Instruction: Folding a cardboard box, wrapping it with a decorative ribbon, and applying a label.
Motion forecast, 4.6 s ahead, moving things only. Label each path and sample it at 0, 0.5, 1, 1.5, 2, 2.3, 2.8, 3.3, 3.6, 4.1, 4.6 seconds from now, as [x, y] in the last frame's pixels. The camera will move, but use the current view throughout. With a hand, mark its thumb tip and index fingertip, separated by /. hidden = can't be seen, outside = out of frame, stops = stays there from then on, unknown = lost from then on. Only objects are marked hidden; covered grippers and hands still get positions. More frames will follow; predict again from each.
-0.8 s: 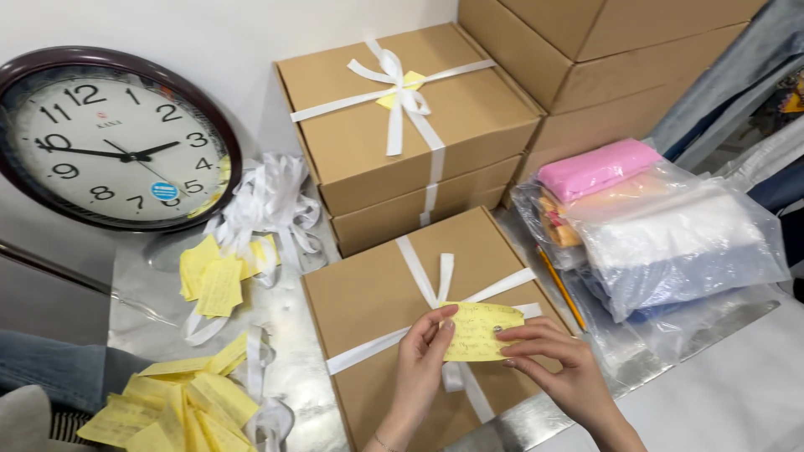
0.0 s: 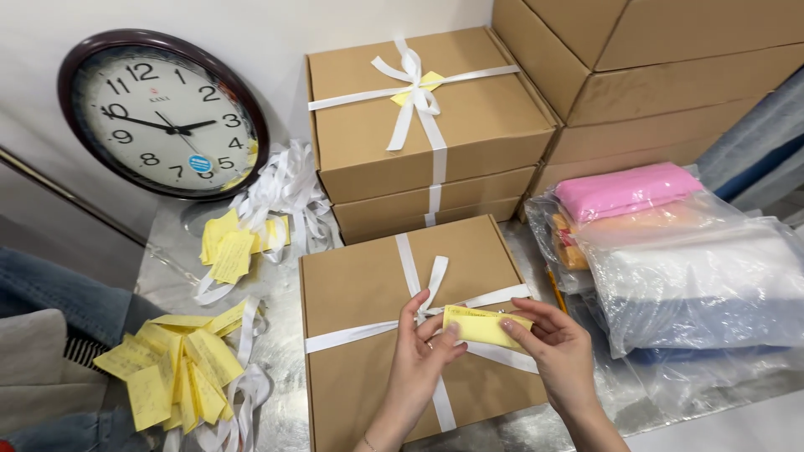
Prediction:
yellow paper note: [485, 326] [469, 326] [467, 329] [465, 333] [446, 315] [456, 319] [455, 320] [456, 320] [463, 318] [469, 318] [482, 322]
left hand: [458, 331]/[435, 296] [460, 331]/[459, 318] [456, 331]/[456, 320] [457, 344]/[458, 331] [439, 333]/[439, 320] [445, 338]/[445, 322] [447, 339]/[447, 327] [448, 341]/[447, 324] [451, 343]/[455, 327] [461, 348]/[461, 341] [445, 353]/[457, 334]
right hand: [504, 326]/[511, 305] [492, 320]/[497, 314] [491, 322]/[495, 315] [488, 320]/[491, 318] [463, 336]/[460, 308] [453, 337]/[442, 335] [479, 318]/[475, 316] [495, 311]/[486, 306] [500, 305]/[495, 302] [484, 317]/[475, 325] [503, 321]/[496, 315]

